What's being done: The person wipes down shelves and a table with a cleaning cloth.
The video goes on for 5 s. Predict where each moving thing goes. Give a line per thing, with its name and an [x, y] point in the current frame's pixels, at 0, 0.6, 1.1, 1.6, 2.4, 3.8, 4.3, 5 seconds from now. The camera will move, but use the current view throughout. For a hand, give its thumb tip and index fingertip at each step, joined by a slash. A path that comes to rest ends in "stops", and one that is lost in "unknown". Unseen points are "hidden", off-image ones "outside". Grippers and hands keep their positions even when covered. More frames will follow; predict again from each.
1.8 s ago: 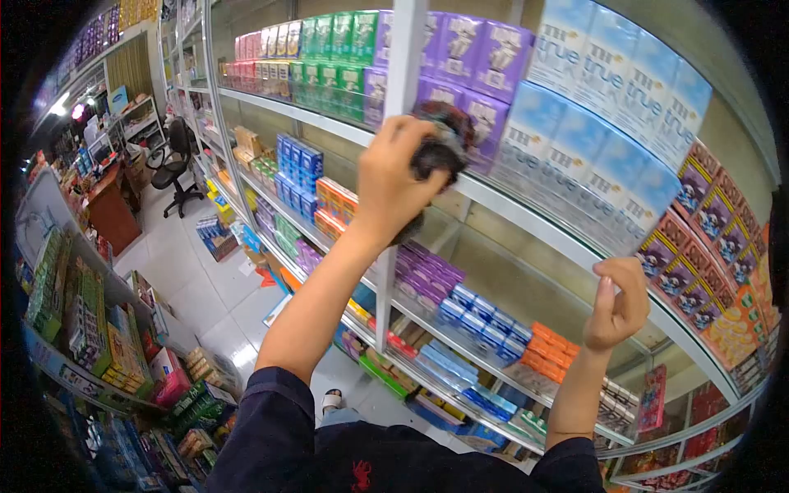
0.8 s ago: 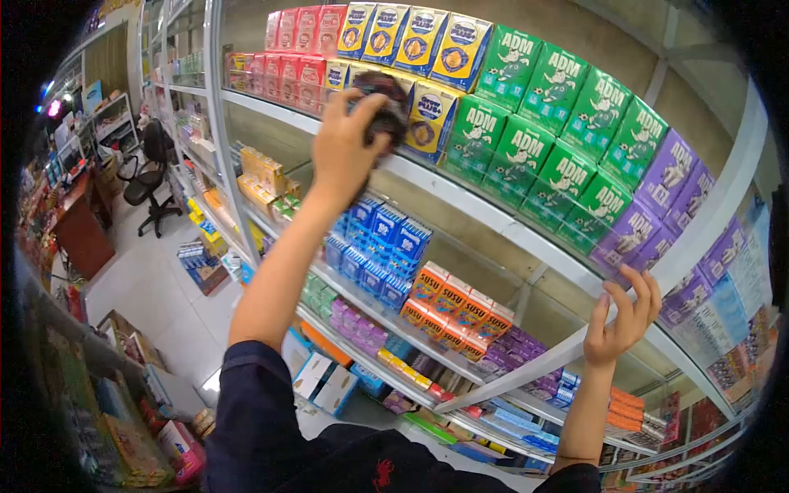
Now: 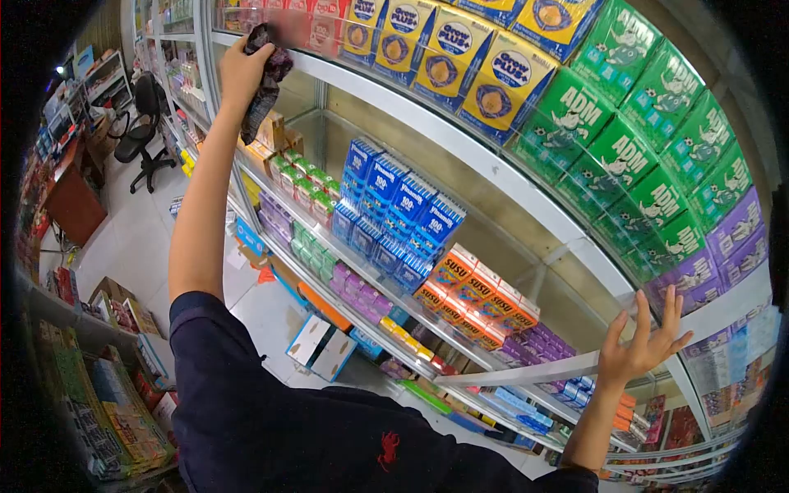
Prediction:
dark patterned cleaning cloth: [264, 76] [426, 261] [516, 440] outside outside outside outside outside
left hand: [271, 45]/[260, 39] [418, 275]/[436, 240] unknown
right hand: [633, 313]/[641, 291] [621, 342]/[626, 332] unknown

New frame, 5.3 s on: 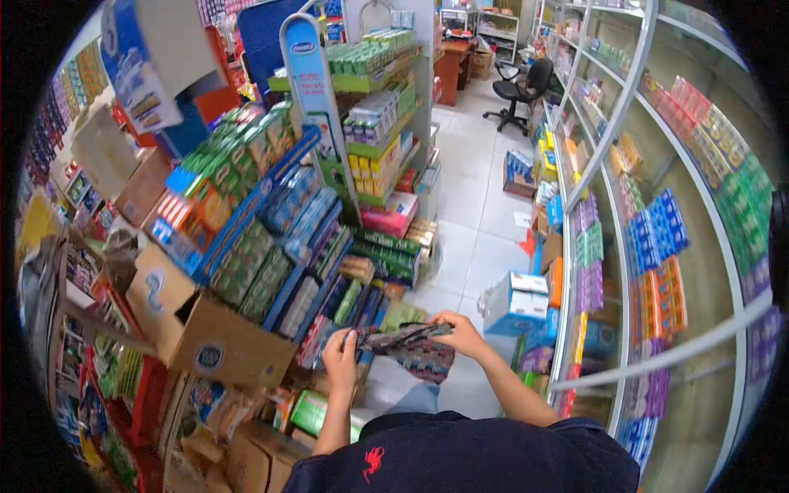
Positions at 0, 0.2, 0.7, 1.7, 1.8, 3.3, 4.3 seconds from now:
dark patterned cleaning cloth: [411, 346] [431, 270] [490, 148] [491, 68] [491, 65] [460, 42] [423, 42]
left hand: [352, 330]/[353, 332] [387, 253]/[386, 260] [469, 131]/[469, 134] [488, 59]/[487, 60] [489, 57]/[488, 57] [441, 44]/[438, 44] [437, 46]/[440, 52]
right hand: [432, 338]/[440, 330] [457, 265]/[461, 257] [502, 152]/[503, 149] [498, 73]/[497, 71] [495, 70]/[494, 68] [456, 43]/[456, 41] [421, 43]/[418, 41]

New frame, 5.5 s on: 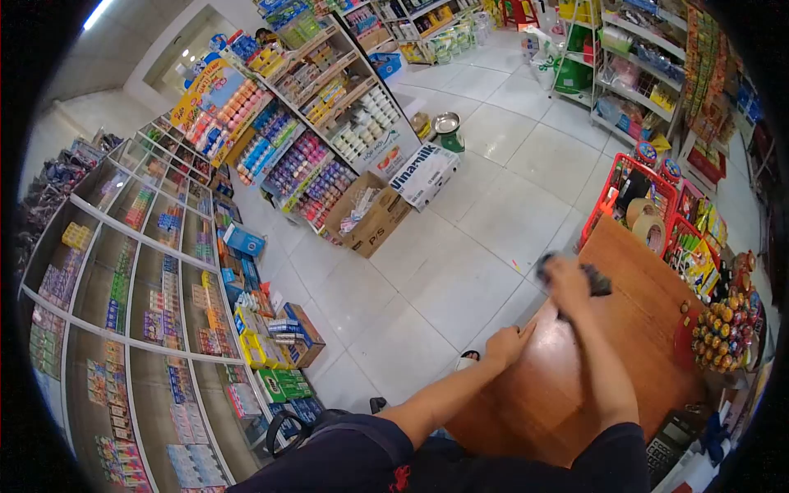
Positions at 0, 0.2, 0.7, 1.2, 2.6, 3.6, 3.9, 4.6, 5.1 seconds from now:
dark patterned cleaning cloth: [570, 280] [600, 266] [575, 281] [558, 304] [652, 300] [622, 358] [622, 434] outside [544, 461]
left hand: [532, 325]/[517, 341] [532, 326]/[517, 342] [532, 324]/[517, 341] [533, 326]/[517, 343] [530, 326]/[515, 338] [536, 326]/[518, 336] [564, 479]/[571, 468] outside [475, 397]/[480, 371]
right hand: [563, 276]/[558, 261] [590, 262]/[586, 247] [559, 281]/[559, 265] [543, 294]/[546, 278] [645, 272]/[646, 269] [613, 350]/[618, 340] [610, 416]/[617, 413] [585, 490]/[596, 492] [547, 448]/[556, 444]

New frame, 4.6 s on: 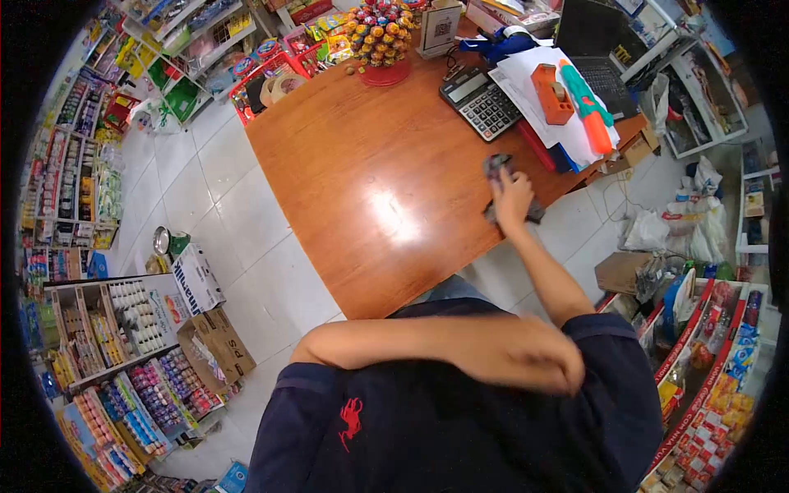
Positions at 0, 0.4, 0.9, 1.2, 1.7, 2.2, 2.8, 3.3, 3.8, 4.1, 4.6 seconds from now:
dark patterned cleaning cloth: [508, 191] [427, 227] [341, 294] [314, 236] [333, 258] [325, 246] [299, 215] [385, 125] [306, 120] [265, 141] [275, 135]
left hand: [552, 383]/[562, 373] [336, 288]/[313, 279] [329, 315]/[345, 302] [336, 298]/[307, 301] [343, 229]/[320, 232] [332, 224]/[321, 224] [286, 187]/[277, 193] [396, 112]/[391, 96] [299, 99]/[292, 98] [265, 123]/[247, 120] [284, 115]/[268, 105]
right hand: [488, 185]/[495, 173] [412, 223]/[412, 214] [342, 295]/[322, 296] [303, 249]/[294, 228] [276, 416]/[224, 442] [658, 404]/[711, 374] [454, 185]/[453, 159] [455, 184]/[452, 158] [456, 185]/[451, 158] [456, 186]/[450, 159] [449, 184]/[444, 156]

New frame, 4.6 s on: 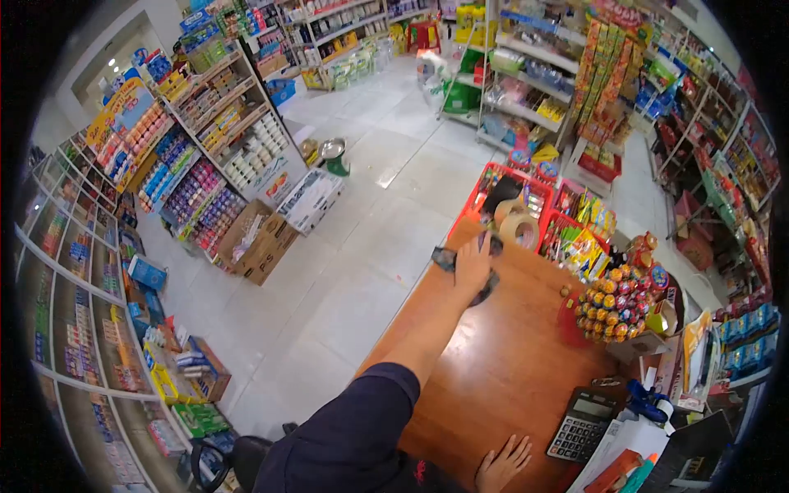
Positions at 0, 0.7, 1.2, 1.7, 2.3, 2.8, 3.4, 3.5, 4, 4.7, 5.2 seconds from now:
dark patterned cleaning cloth: [471, 265] [449, 300] [460, 342] [491, 430] [380, 376] [391, 337] [404, 313] [390, 331] [383, 355] [359, 387] [444, 269]
left hand: [494, 263]/[496, 240] [470, 300]/[474, 282] [477, 341]/[485, 332] [509, 435]/[512, 406] [341, 397]/[341, 389] [312, 392]/[341, 394] [308, 396]/[336, 398] [308, 397]/[337, 399] [313, 398]/[338, 401] [312, 396]/[335, 401] [368, 359]/[367, 362]

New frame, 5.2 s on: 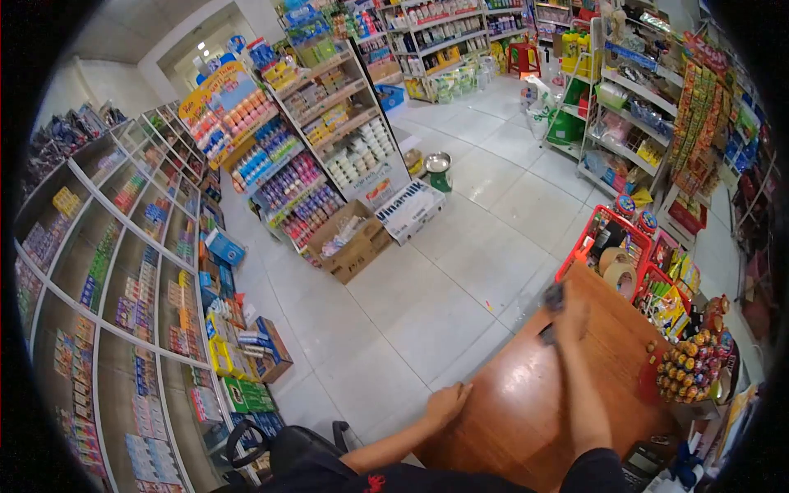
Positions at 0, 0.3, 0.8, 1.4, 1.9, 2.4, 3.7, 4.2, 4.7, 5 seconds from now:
dark patterned cleaning cloth: [557, 311] [485, 402] [564, 321] [540, 473] outside [509, 450] [617, 318] [606, 302] [622, 314] [518, 350]
right hand: [563, 305]/[563, 293] [478, 399]/[484, 391] [564, 323]/[565, 314] [526, 478]/[538, 468] outside [513, 461]/[518, 452] [609, 314]/[618, 302] [593, 305]/[602, 290] [616, 314]/[624, 303] [528, 354]/[526, 336]

